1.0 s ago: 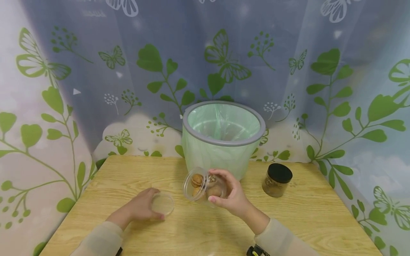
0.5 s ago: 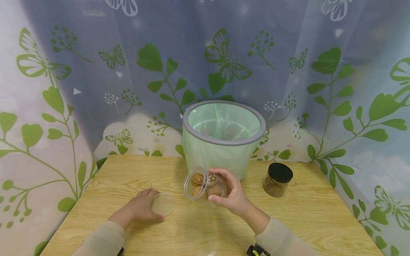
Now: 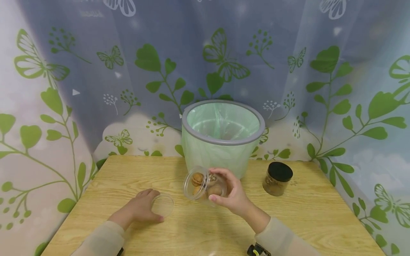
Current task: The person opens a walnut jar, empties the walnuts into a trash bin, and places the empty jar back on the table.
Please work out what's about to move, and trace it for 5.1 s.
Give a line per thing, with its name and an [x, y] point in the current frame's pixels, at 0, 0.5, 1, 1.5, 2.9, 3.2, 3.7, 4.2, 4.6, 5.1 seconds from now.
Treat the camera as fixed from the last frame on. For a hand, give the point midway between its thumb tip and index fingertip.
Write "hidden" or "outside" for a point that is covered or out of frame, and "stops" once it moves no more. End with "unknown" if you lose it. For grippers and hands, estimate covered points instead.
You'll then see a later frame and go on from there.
clear plastic jar: [206, 184] [207, 184] [208, 184] hidden hidden [210, 183] [212, 182] stops
brown walnuts: [207, 186] [208, 185] [208, 185] hidden hidden [210, 184] [212, 183] stops
left hand: [164, 202] [165, 202] [165, 198] [167, 189] [177, 149] [181, 139] [187, 127] [196, 122] [198, 120] unknown

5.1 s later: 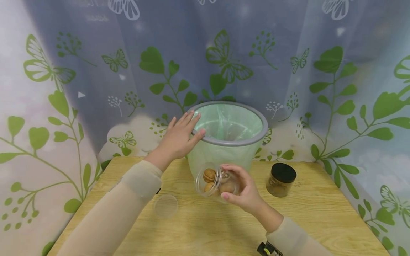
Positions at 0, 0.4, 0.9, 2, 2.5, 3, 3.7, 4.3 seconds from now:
clear plastic jar: [217, 181] [221, 179] [232, 167] [266, 139] [271, 125] [271, 116] [272, 111] [270, 110]
brown walnuts: [218, 182] [222, 179] [231, 168] [264, 139] [270, 126] [271, 117] [270, 112] [269, 111]
right hand: [223, 177] [226, 175] [236, 164] [269, 135] [272, 121] [271, 113] [268, 109] [266, 107]

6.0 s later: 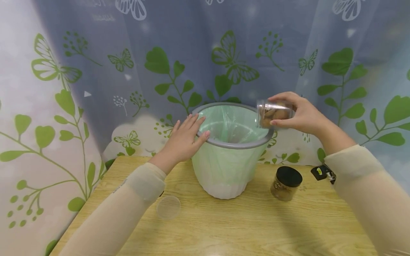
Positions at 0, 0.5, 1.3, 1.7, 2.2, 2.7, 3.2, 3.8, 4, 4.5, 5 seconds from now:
brown walnuts: [275, 115] [276, 115] [275, 111] [272, 115] [272, 110] [247, 125] hidden hidden hidden hidden hidden

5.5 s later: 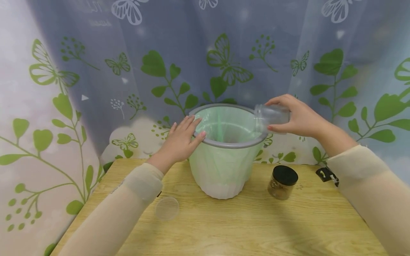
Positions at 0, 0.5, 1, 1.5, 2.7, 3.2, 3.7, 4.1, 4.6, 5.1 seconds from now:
clear plastic jar: [272, 118] [274, 118] [275, 120] [279, 121] [277, 144] [274, 157] [270, 168] [268, 176] [263, 185] [255, 191]
right hand: [263, 118] [265, 118] [265, 119] [269, 121] [275, 144] [273, 157] [270, 166] [268, 173] [263, 180] [255, 185]

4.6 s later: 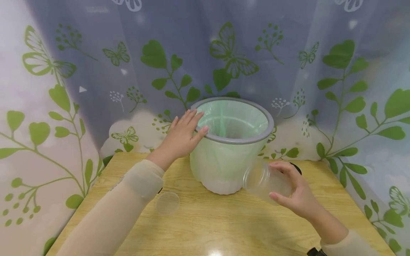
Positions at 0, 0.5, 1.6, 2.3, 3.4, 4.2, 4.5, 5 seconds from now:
clear plastic jar: [267, 182] [259, 189] [238, 201] [234, 204] [225, 207] [227, 205] [229, 204] [231, 204]
right hand: [267, 177] [258, 182] [237, 191] [232, 193] [227, 196] [231, 197] stops

